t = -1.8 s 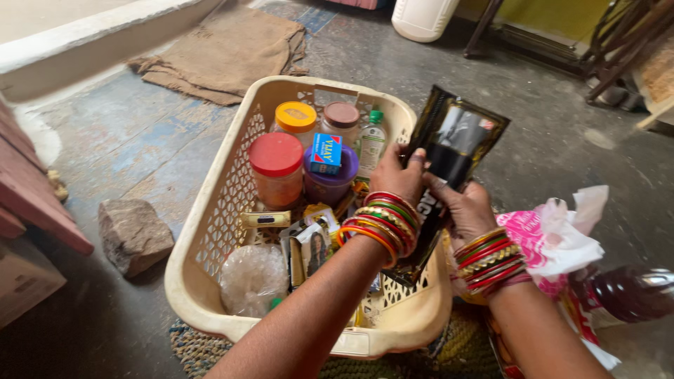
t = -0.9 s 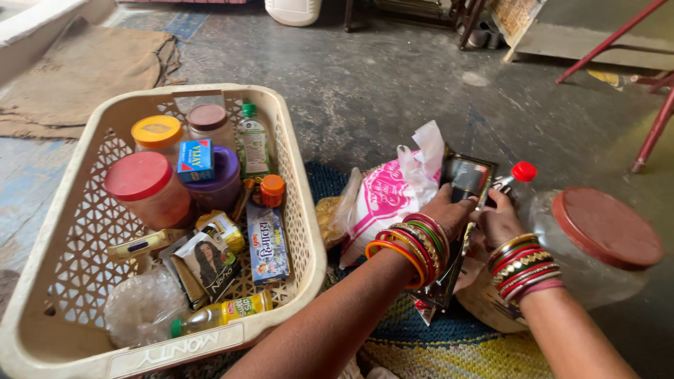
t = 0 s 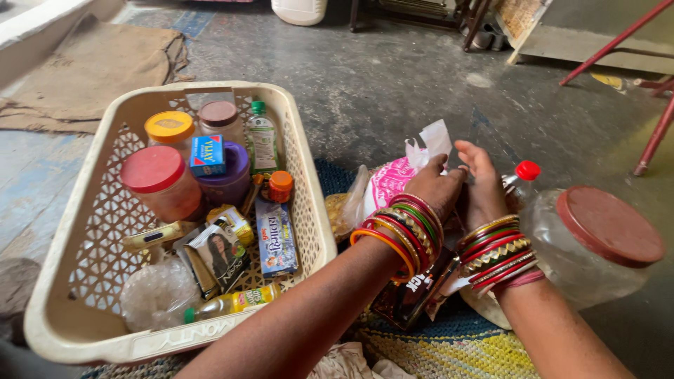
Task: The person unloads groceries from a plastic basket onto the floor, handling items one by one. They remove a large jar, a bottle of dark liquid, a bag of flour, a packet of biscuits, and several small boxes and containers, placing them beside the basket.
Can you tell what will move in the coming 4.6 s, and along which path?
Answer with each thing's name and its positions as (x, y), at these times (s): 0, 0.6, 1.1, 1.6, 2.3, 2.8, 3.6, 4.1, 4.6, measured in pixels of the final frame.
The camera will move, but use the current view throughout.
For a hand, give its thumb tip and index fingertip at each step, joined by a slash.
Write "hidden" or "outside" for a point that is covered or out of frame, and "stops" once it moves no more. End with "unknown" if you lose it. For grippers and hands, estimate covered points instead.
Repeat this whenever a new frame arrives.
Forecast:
long blue carton: (276, 238) (276, 238) (276, 238) (266, 234) (262, 221) (259, 192) (467, 153) (453, 200) hidden
left hand: (462, 169)/(440, 158) (294, 175)/(280, 168) (263, 216)/(240, 207) (266, 255)/(237, 223) (268, 210)/(249, 202) (271, 191)/(257, 191) (486, 183)/(447, 154) (489, 215)/(450, 199) (445, 157)/(428, 162)
right hand: (467, 154)/(459, 139) (296, 155)/(286, 161) (273, 222)/(286, 202) (288, 239)/(307, 233) (293, 220)/(289, 228) (284, 203)/(284, 207) (486, 186)/(465, 182) (482, 221)/(472, 219) (462, 160)/(445, 157)

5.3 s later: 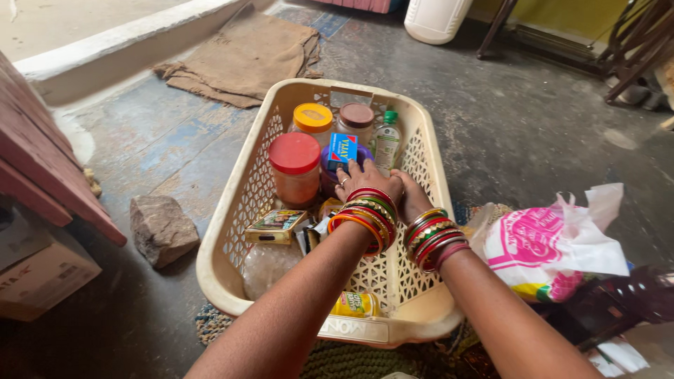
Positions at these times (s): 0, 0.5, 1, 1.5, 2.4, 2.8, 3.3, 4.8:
bunch of black Nisha sachets: (311, 238) (327, 269) (328, 272) (329, 269) (396, 195) (490, 176) (615, 230) hidden
left hand: (392, 174)/(363, 162) (346, 214)/(313, 202) (342, 232)/(331, 221) (339, 229)/(328, 223) (391, 170)/(371, 180) (496, 164)/(447, 163) (641, 221)/(568, 213) outside/(653, 249)
right hand: (394, 168)/(376, 172) (335, 210)/(330, 215) (322, 257)/(326, 236) (310, 269)/(310, 252) (407, 190)/(391, 185) (500, 175)/(478, 176) (634, 235)/(593, 234) outside/(642, 244)

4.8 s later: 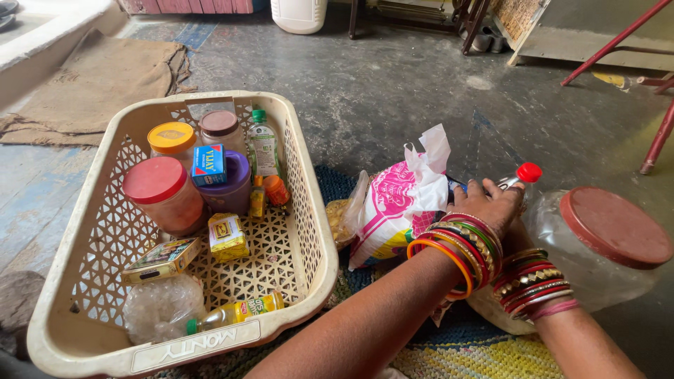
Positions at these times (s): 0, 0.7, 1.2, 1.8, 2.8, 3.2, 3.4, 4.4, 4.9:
yellow and pink printed box: (161, 261) (161, 261) (161, 261) (148, 265) (184, 220) (197, 216) (210, 206) (379, 227) (355, 280)
left hand: (524, 186)/(480, 180) (410, 144)/(391, 153) (266, 237)/(262, 214) (185, 277)/(152, 258) (167, 223)/(159, 226) (179, 223)/(159, 209) (199, 215)/(180, 202) (371, 225)/(351, 216) (349, 217)/(335, 209)
right hand: (519, 181)/(476, 177) (409, 150)/(382, 145) (258, 227)/(258, 230) (185, 316)/(178, 282) (183, 261)/(204, 219) (198, 233)/(214, 214) (214, 219)/(223, 204) (392, 235)/(387, 227) (352, 217)/(347, 202)

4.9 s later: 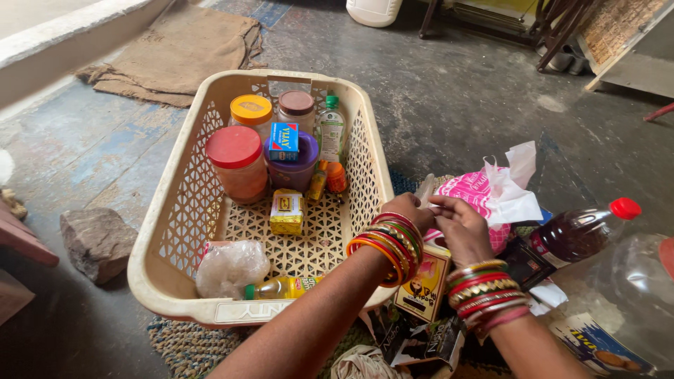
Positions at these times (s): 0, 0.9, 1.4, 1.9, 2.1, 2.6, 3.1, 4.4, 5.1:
small clear bag of white grains: (232, 270) (223, 274) (219, 277) (273, 251) (277, 240) (269, 250) (278, 249) (373, 204) (447, 230)
left hand: (433, 215)/(414, 205) (264, 268)/(245, 247) (258, 285)/(244, 251) (261, 256)/(261, 238) (263, 246)/(266, 221) (257, 253)/(238, 247) (264, 216)/(238, 226) (367, 170)/(347, 174) (458, 194)/(436, 207)
right hand: (434, 215)/(429, 200) (262, 264)/(269, 245) (261, 289)/(258, 256) (261, 270)/(269, 250) (262, 257)/(275, 237) (268, 258)/(278, 257) (283, 225)/(284, 231) (393, 170)/(376, 175) (452, 192)/(433, 198)

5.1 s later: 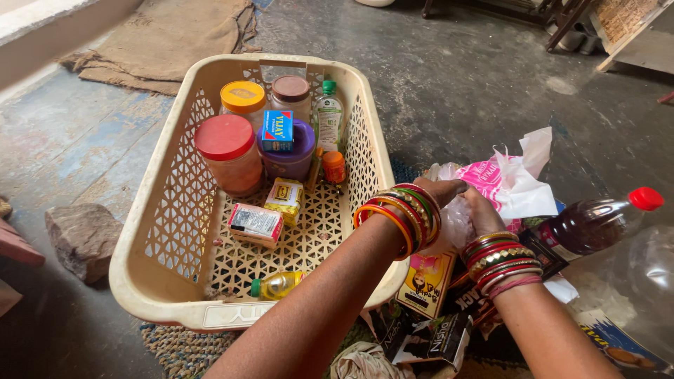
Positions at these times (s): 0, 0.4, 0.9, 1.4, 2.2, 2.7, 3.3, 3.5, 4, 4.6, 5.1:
small clear bag of white grains: (453, 223) (453, 228) (410, 272) stops
yellow bottle with green cap: (286, 285) (286, 285) (286, 285) (286, 285) (298, 288) (306, 237) (360, 150) (427, 140) (597, 202) (626, 312) (583, 332)
left hand: (466, 186)/(441, 199) (465, 211)/(464, 190) (423, 190)/(422, 175) (305, 232)/(294, 239) (293, 264)/(278, 271) (304, 192)/(297, 193) (389, 144)/(357, 131) (455, 134)/(416, 119) (626, 202)/(565, 172) (650, 310)/(598, 275) (600, 329)/(568, 296)
right hand: (459, 184)/(439, 190) (470, 176)/(458, 183) (411, 163)/(400, 160) (301, 218)/(299, 229) (309, 308)/(311, 278) (300, 251)/(310, 232) (360, 164)/(375, 149) (407, 161)/(421, 145) (550, 217)/(567, 195) (620, 289)/(596, 281) (594, 310)/(569, 303)

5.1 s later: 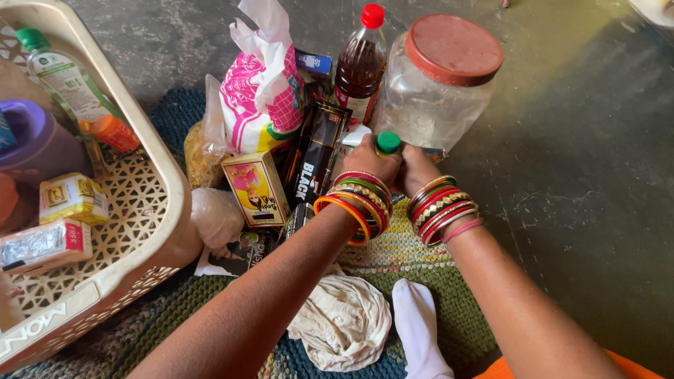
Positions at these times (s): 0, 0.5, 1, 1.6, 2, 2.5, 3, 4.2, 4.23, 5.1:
yellow bottle with green cap: (385, 166) (375, 183) (366, 198) stops
red and white soap packet: (44, 246) (44, 246) (44, 246) (44, 246) (44, 246) (44, 246) (44, 246) (114, 243) stops
left hand: (400, 155)/(375, 141) (384, 158)/(371, 153) (346, 109)/(330, 98) (187, 106)/(174, 95) (94, 150)/(86, 146) (90, 199)/(67, 202) (123, 253)/(86, 238) (92, 242)/(94, 269) (94, 241)/(96, 268) (133, 271)/(105, 242)
right hand: (396, 141)/(380, 147) (386, 144)/(371, 151) (348, 101)/(333, 108) (179, 111)/(176, 113) (96, 162)/(88, 154) (81, 215)/(80, 208) (136, 257)/(131, 216) (122, 266)/(124, 226) (124, 265)/(125, 223) (111, 267)/(108, 220)

